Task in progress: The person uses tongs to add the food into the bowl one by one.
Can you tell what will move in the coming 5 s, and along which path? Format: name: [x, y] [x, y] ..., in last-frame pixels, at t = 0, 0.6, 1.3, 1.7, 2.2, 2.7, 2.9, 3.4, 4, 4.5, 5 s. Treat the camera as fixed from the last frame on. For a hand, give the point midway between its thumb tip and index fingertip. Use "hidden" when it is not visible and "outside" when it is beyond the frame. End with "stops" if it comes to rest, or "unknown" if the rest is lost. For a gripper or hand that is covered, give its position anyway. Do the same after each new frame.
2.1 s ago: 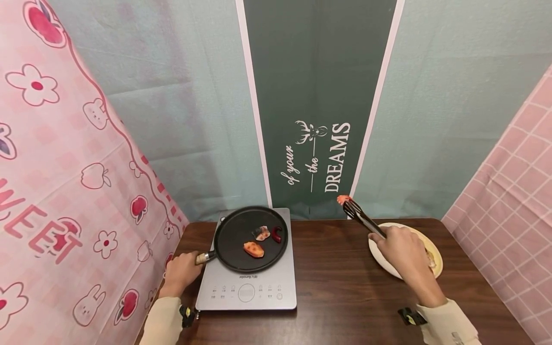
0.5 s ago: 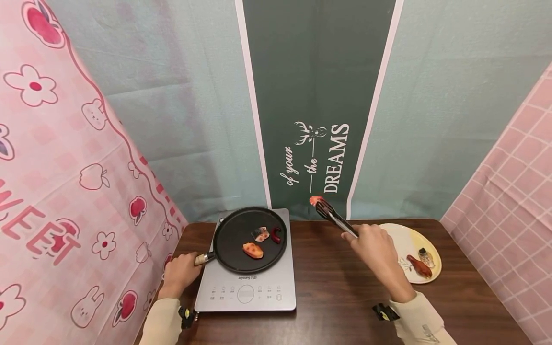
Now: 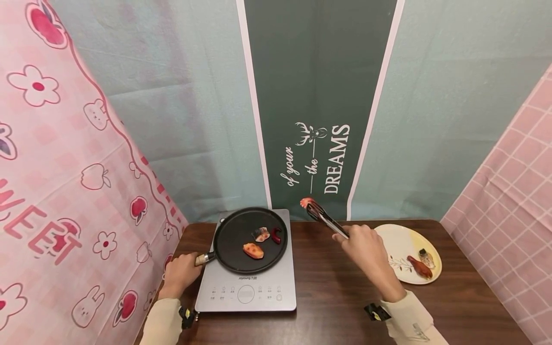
metal tongs: [329, 222] [320, 222] [312, 222] [308, 223] [302, 224] [296, 225] [293, 226] [285, 228] [277, 231] [273, 233] [269, 235]
pink shrimp: [305, 202] [296, 203] [287, 204] [284, 205] [278, 205] [272, 207] [269, 210] [261, 213] [252, 216] [247, 219] [242, 221]
right hand: [344, 237] [335, 237] [327, 238] [323, 239] [317, 240] [311, 240] [308, 241] [302, 243] [293, 245] [288, 248] [283, 249]

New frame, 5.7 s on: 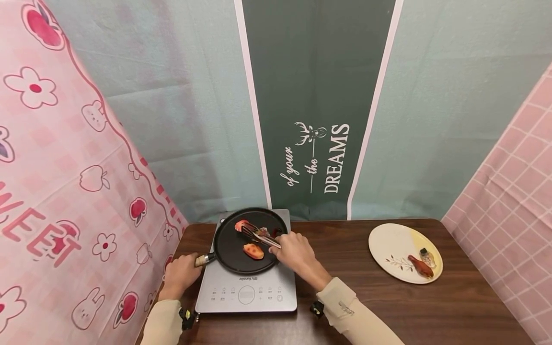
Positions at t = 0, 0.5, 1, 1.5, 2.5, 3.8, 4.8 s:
metal tongs: [265, 240] [263, 242] [263, 242] [264, 242] [265, 242] [271, 239] [281, 238]
right hand: [279, 251] [279, 254] [278, 255] [279, 254] [279, 255] [285, 250] [301, 251]

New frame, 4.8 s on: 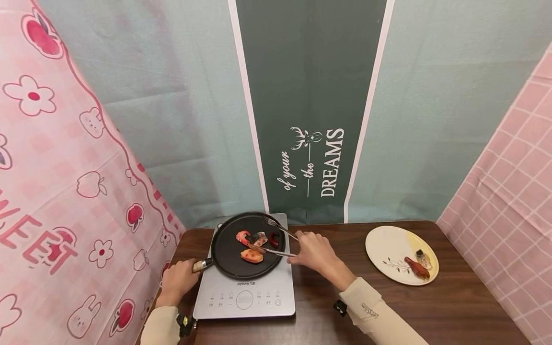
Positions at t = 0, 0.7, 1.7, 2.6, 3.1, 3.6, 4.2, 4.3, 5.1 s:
metal tongs: [279, 241] [289, 239] [309, 235] [328, 236] [337, 234] [349, 235] [363, 236] [366, 238] [389, 242]
right hand: [298, 254] [306, 249] [325, 245] [342, 244] [353, 246] [364, 247] [380, 251] [384, 252] [407, 252]

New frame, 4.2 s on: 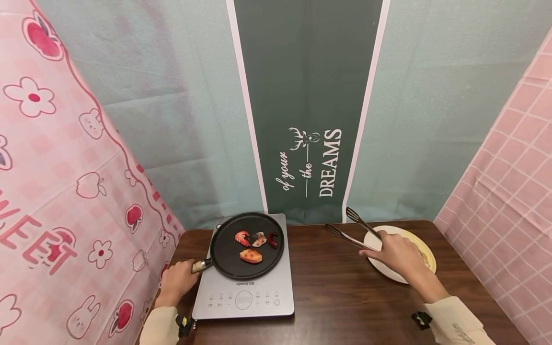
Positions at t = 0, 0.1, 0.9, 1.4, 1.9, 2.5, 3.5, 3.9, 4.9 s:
metal tongs: [361, 236] [364, 237] [387, 241] [401, 244] [414, 248] [423, 257] [435, 272] [436, 271] [432, 262]
right hand: [378, 250] [381, 251] [405, 251] [421, 257] [434, 267] [444, 274] [462, 292] [463, 294] [452, 280]

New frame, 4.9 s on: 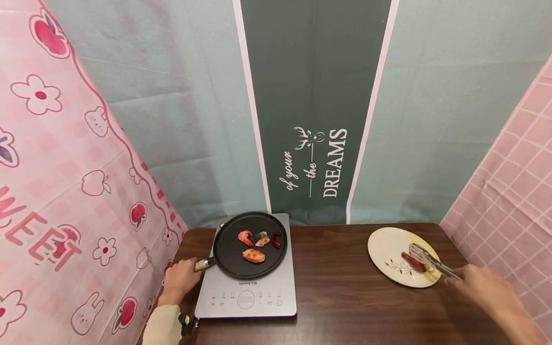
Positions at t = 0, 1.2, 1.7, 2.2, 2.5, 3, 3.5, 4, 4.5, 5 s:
metal tongs: [438, 265] [440, 278] [438, 278] [435, 276] [434, 273] [432, 269] [428, 264] [424, 259] [418, 254] [411, 251]
brown chicken drumstick: [414, 264] [414, 267] [414, 265] [411, 263] [410, 260] [409, 255] [405, 251] [399, 246] [394, 243] [386, 239]
right hand: [459, 284] [468, 300] [464, 297] [460, 294] [458, 290] [456, 285] [452, 278] [443, 272] [437, 271] [428, 266]

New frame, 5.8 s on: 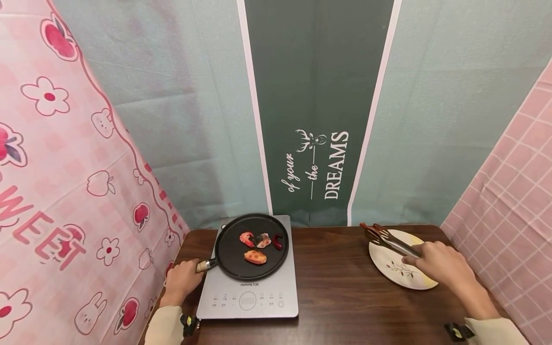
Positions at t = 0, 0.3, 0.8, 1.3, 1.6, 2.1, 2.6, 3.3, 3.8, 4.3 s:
metal tongs: [398, 245] [393, 243] [385, 239] [377, 237] [371, 235] [366, 234] [359, 232] [349, 229] [343, 228] [335, 227]
brown chicken drumstick: [373, 235] [369, 232] [362, 228] [354, 226] [348, 225] [343, 224] [338, 222] [327, 219] [322, 219] [315, 219]
right hand: [414, 258] [409, 258] [403, 255] [394, 253] [387, 251] [381, 249] [379, 250] [367, 247] [361, 246] [353, 244]

